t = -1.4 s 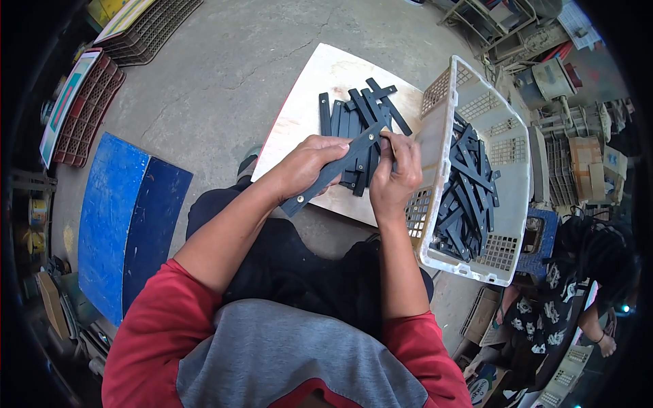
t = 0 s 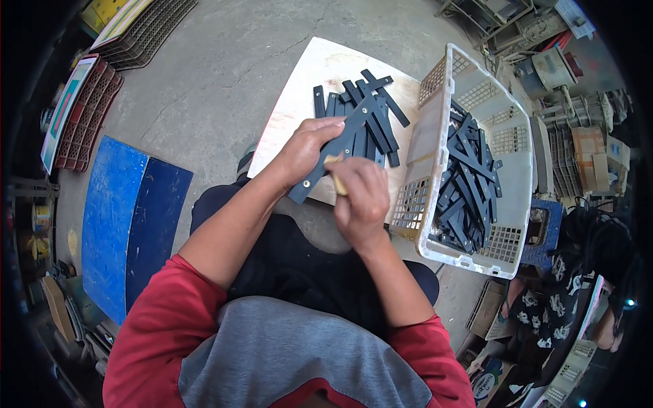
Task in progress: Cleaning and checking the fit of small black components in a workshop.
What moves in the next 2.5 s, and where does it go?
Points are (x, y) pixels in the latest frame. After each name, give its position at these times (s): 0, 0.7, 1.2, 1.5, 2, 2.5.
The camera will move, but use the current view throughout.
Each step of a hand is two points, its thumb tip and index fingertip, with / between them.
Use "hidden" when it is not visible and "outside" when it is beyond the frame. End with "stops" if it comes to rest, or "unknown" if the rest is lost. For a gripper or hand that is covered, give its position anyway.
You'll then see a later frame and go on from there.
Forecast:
long black strip with two metal inserts: (335, 148) (313, 120) (316, 118) (316, 121) (333, 159) (326, 171)
small yellow-backed piece of sandpaper: (335, 173) (324, 187) (322, 190) (323, 191) (354, 150) (385, 146)
left hand: (337, 119)/(355, 120) (308, 94)/(328, 93) (306, 91)/(320, 83) (309, 94)/(325, 88) (337, 128)/(351, 134) (336, 153)/(342, 167)
right hand: (342, 190)/(330, 169) (334, 194)/(320, 178) (335, 201)/(319, 181) (337, 202)/(318, 182) (357, 157)/(352, 145) (379, 136)/(376, 132)

